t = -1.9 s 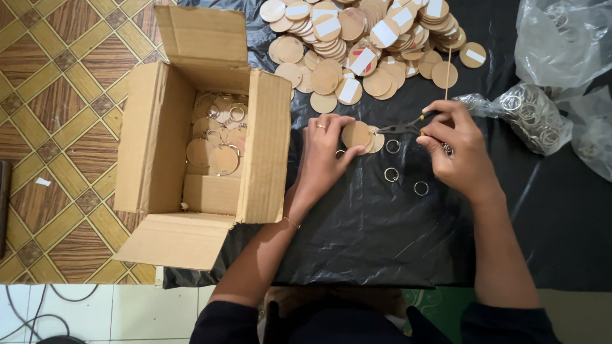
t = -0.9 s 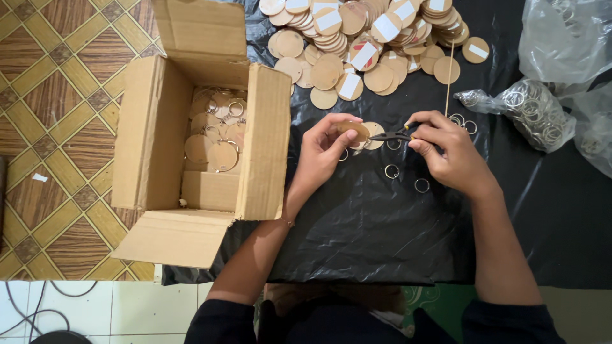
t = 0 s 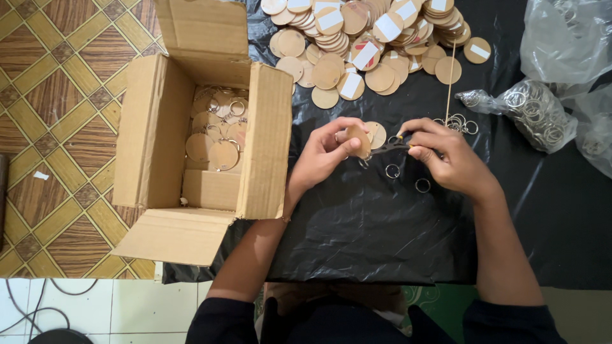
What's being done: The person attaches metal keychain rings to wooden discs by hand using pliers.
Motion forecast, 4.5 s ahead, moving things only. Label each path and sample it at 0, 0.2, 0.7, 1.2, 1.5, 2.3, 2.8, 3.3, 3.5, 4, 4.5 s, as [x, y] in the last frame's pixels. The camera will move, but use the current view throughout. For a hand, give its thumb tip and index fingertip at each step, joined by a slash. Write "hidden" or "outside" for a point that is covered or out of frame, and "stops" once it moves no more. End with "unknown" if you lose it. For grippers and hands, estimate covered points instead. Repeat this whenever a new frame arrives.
black pliers with yellow-trimmed handles: [394, 146] [393, 148] [393, 148] [394, 146] [394, 144] [398, 137] [398, 139] [402, 135] [402, 135] [405, 135] [409, 137]
metal key ring with chain: [363, 162] [365, 165] [366, 165] [365, 159] [364, 158] [361, 151] [363, 152] [369, 153] [365, 151] [370, 150] [376, 150]
left hand: [357, 137]/[363, 121] [358, 142]/[367, 126] [360, 143]/[367, 125] [357, 139]/[362, 122] [358, 139]/[363, 119] [362, 135]/[361, 116] [361, 131]/[357, 106] [362, 134]/[372, 129] [362, 128]/[358, 148] [361, 134]/[354, 153] [361, 140]/[355, 154]
right hand: [409, 145]/[416, 157] [408, 148]/[415, 160] [407, 148]/[414, 162] [409, 147]/[413, 157] [410, 147]/[414, 157] [409, 141]/[416, 149] [410, 140]/[416, 150] [414, 139]/[419, 148] [416, 138]/[420, 148] [421, 138]/[430, 153] [426, 139]/[431, 150]

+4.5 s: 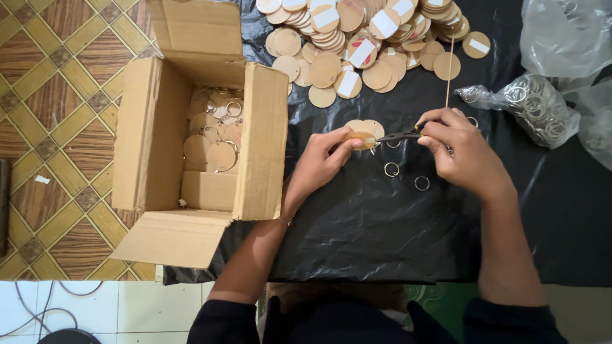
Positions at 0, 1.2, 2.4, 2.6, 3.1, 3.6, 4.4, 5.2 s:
black pliers with yellow-trimmed handles: [406, 135] [398, 131] [393, 135] [394, 135] [394, 135] [395, 138] [396, 141] [390, 129]
wooden disc with white label: [360, 140] [352, 139] [346, 136] [347, 137] [348, 139] [350, 142] [351, 143] [359, 135]
metal key ring with chain: [373, 149] [368, 152] [356, 147] [359, 148] [360, 150] [361, 153] [361, 155] hidden
left hand: [357, 139]/[352, 153] [368, 148]/[368, 129] [359, 138]/[360, 131] [359, 138]/[361, 131] [360, 139]/[364, 133] [365, 146]/[366, 138] [366, 146]/[367, 137] [368, 147]/[360, 131]
right hand: [424, 137]/[429, 148] [413, 135]/[419, 142] [407, 141]/[414, 149] [408, 142]/[414, 150] [408, 143]/[413, 149] [408, 143]/[412, 151] [408, 142]/[415, 156] [400, 135]/[400, 147]

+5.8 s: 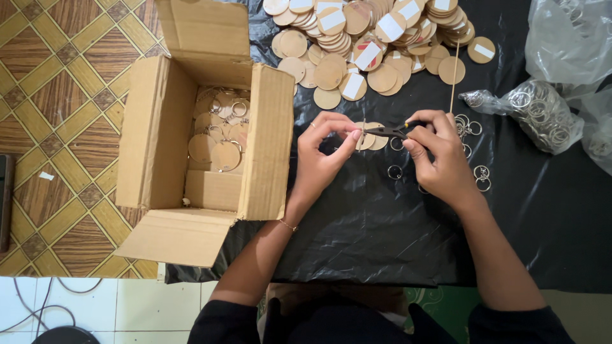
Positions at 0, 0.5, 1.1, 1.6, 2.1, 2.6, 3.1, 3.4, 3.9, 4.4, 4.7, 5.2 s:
black pliers with yellow-trimmed handles: [394, 131] [394, 133] [391, 132] [390, 132] [390, 134] [391, 136] [393, 133] [392, 131] [417, 127] [426, 135] [455, 113] [454, 114]
wooden disc with white label: [361, 136] [356, 134] [354, 137] [353, 138] [353, 139] [355, 140] [363, 141] [356, 137] [362, 137] [372, 144] [389, 172] [394, 207]
metal key ring with chain: hidden hidden hidden hidden hidden hidden hidden hidden [368, 150] [396, 142] [411, 133] [399, 180]
left hand: [360, 131]/[358, 127] [356, 134]/[354, 131] [357, 135]/[353, 134] [359, 136]/[356, 135] [360, 138]/[358, 136] [362, 140]/[359, 139] [373, 153]/[363, 131] [360, 136]/[361, 127] [361, 135]/[361, 124] [367, 136]/[369, 124] [385, 163]/[394, 149] [399, 197]/[404, 194]
right hand: [405, 138]/[410, 147] [403, 138]/[408, 142] [400, 138]/[401, 138] [398, 139]/[399, 141] [399, 140]/[404, 142] [399, 142]/[407, 144] [399, 141]/[407, 144] [398, 140]/[405, 144] [387, 149]/[398, 126] [395, 149]/[429, 164] [420, 124]/[456, 150] [415, 124]/[421, 147]

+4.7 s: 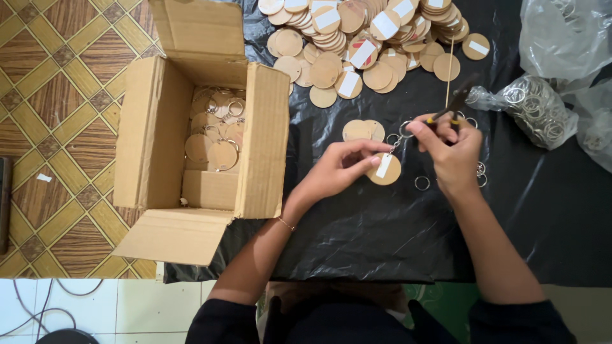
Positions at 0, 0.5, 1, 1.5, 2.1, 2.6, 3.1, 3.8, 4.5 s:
black pliers with yellow-trimmed handles: [449, 109] [448, 110] [446, 115] [446, 114] [450, 113] [463, 114] [488, 87] [505, 88] [420, 127]
wooden disc with white label: [384, 168] [390, 202] [270, 310] [177, 174] [195, 169] stops
metal key ring with chain: [406, 130] [395, 177] [264, 255] [188, 151] [205, 152] [215, 153] stops
left hand: [381, 159]/[389, 146] [394, 193]/[399, 190] [276, 258]/[306, 299] [188, 163]/[187, 150] [197, 152]/[208, 151] [302, 212]/[288, 218] [388, 164]/[390, 151] [444, 150]/[436, 138] [367, 130]/[370, 132]
right hand: [414, 120]/[451, 146] [410, 121]/[416, 143] [414, 128]/[440, 153] [409, 131]/[438, 158] [413, 130]/[442, 158] [437, 120]/[435, 140] [465, 99]/[466, 124] [479, 95]/[473, 112] [396, 138]/[430, 150]

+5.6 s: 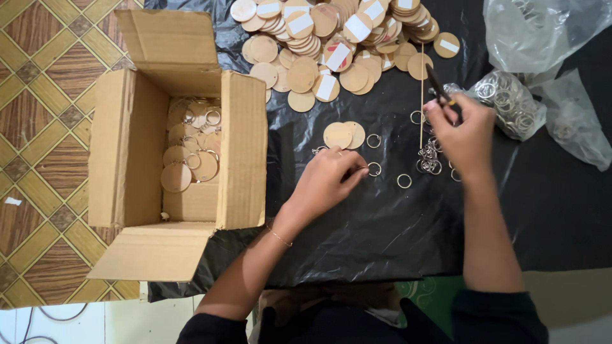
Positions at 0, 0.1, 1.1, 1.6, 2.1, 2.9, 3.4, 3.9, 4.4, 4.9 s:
black pliers with yellow-trimmed handles: [438, 89] [454, 82] [433, 93] [427, 104] [426, 108] [428, 99] [423, 103] [392, 120] [378, 131] [376, 130]
metal key ring with chain: [322, 152] [322, 152] [322, 152] [322, 152] [322, 152] [332, 153] [339, 153] [331, 148] [334, 150] [338, 149]
left hand: [365, 172]/[362, 167] [367, 170]/[361, 170] [363, 164]/[361, 162] [326, 136]/[332, 137] [302, 133]/[316, 129] [339, 141]/[333, 139] [338, 137]/[339, 134] [346, 143]/[335, 129] [352, 148]/[340, 131] [355, 152]/[346, 133]
right hand: [429, 103]/[443, 122] [445, 101]/[463, 121] [430, 112]/[445, 120] [428, 122]/[435, 121] [426, 126]/[439, 129] [422, 121]/[442, 131] [416, 129]/[422, 123] [369, 146]/[406, 151] [355, 157]/[394, 158] [356, 159]/[393, 159]

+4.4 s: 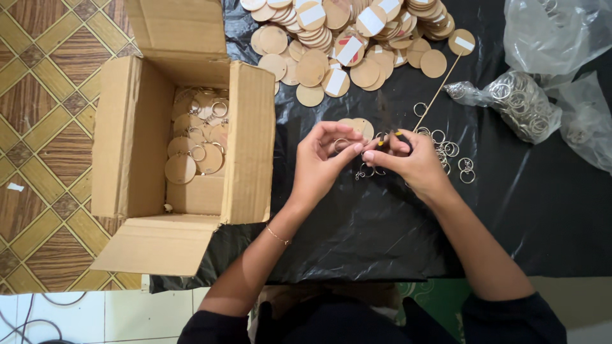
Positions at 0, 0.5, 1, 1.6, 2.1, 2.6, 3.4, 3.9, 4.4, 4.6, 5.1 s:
black pliers with yellow-trimmed handles: [389, 129] [387, 128] [392, 120] [392, 129] [399, 114] [399, 113] [395, 118] [402, 116] [408, 115] [416, 112] [396, 126]
metal key ring with chain: [342, 146] [346, 146] [355, 154] [364, 158] [365, 147] [365, 152] [360, 153] [365, 150] stops
left hand: [362, 146]/[350, 128] [365, 150]/[356, 130] [369, 156]/[368, 144] [365, 152]/[363, 150] [364, 146]/[362, 144] [366, 149]/[367, 146] [368, 143]/[366, 140] [367, 143]/[370, 141] [374, 152]/[372, 142] [371, 152]/[368, 143] [367, 152]/[365, 147]
right hand: [365, 155]/[405, 157] [365, 157]/[404, 159] [370, 155]/[407, 158] [371, 161]/[406, 160] [373, 152]/[410, 158] [371, 156]/[410, 161] [391, 129]/[411, 143] [386, 128]/[415, 152] [379, 146]/[417, 158] [383, 140]/[425, 157] [374, 148]/[405, 164]

